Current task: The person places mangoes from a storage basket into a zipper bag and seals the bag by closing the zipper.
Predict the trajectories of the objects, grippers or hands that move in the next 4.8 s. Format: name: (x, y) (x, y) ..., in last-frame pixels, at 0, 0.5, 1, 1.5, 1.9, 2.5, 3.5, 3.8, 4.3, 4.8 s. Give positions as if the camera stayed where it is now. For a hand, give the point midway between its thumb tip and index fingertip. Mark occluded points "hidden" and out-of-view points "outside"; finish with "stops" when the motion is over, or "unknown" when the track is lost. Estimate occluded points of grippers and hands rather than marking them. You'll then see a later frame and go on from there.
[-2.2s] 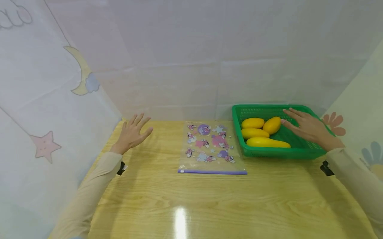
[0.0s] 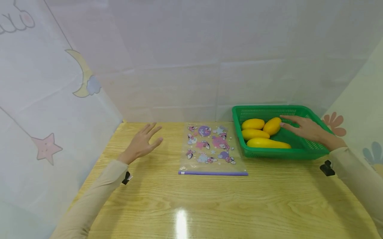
left hand: (165, 133) (170, 137) (175, 142) (179, 145) (182, 149) (188, 157) (194, 167) (195, 171) stops
right hand: (287, 121) (286, 122) (285, 123) (286, 124) (288, 125) (286, 126) (285, 130) (284, 131) (284, 131) (284, 135)

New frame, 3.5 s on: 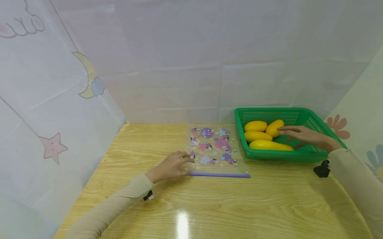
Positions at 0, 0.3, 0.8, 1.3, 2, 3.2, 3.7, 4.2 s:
right hand: (288, 132) (287, 133) (287, 133) (286, 137) (286, 137) (286, 142) stops

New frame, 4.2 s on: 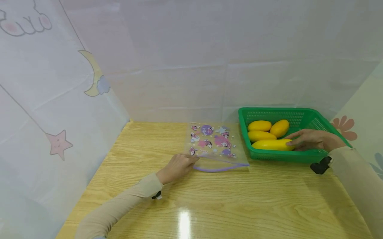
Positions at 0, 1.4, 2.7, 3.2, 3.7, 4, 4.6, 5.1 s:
large elongated yellow mango: (274, 145) (275, 142) (275, 141) (276, 139) (274, 138) (274, 138) (271, 137) (267, 135)
left hand: (201, 162) (201, 158) (201, 156) stops
right hand: (292, 143) (295, 139) (296, 135) (297, 135) (295, 133) (295, 132) (295, 133) (290, 131)

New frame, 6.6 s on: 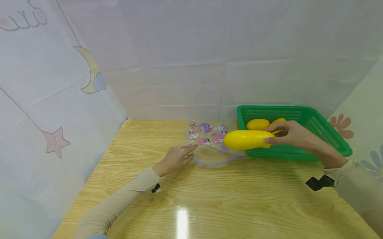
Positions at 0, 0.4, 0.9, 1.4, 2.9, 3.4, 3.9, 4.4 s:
large elongated yellow mango: (248, 140) (244, 141) (237, 145) (230, 149) (219, 156) (217, 156) stops
right hand: (270, 137) (267, 140) (259, 145) (250, 150) (235, 159) (232, 159) stops

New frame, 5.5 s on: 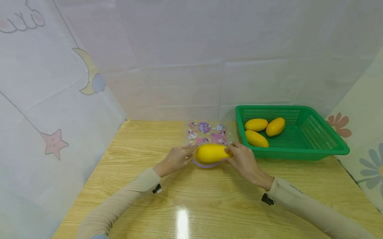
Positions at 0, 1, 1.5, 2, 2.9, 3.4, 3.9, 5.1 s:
right hand: (228, 158) (228, 153) (230, 154) (230, 156) (230, 156) (233, 151) (235, 146) (242, 137)

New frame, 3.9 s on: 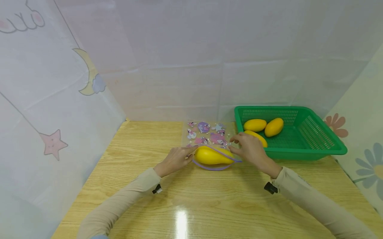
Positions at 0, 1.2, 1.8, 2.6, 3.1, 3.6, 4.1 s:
right hand: (234, 146) (241, 137) (243, 134) (249, 129) (252, 128) (254, 129) (257, 128)

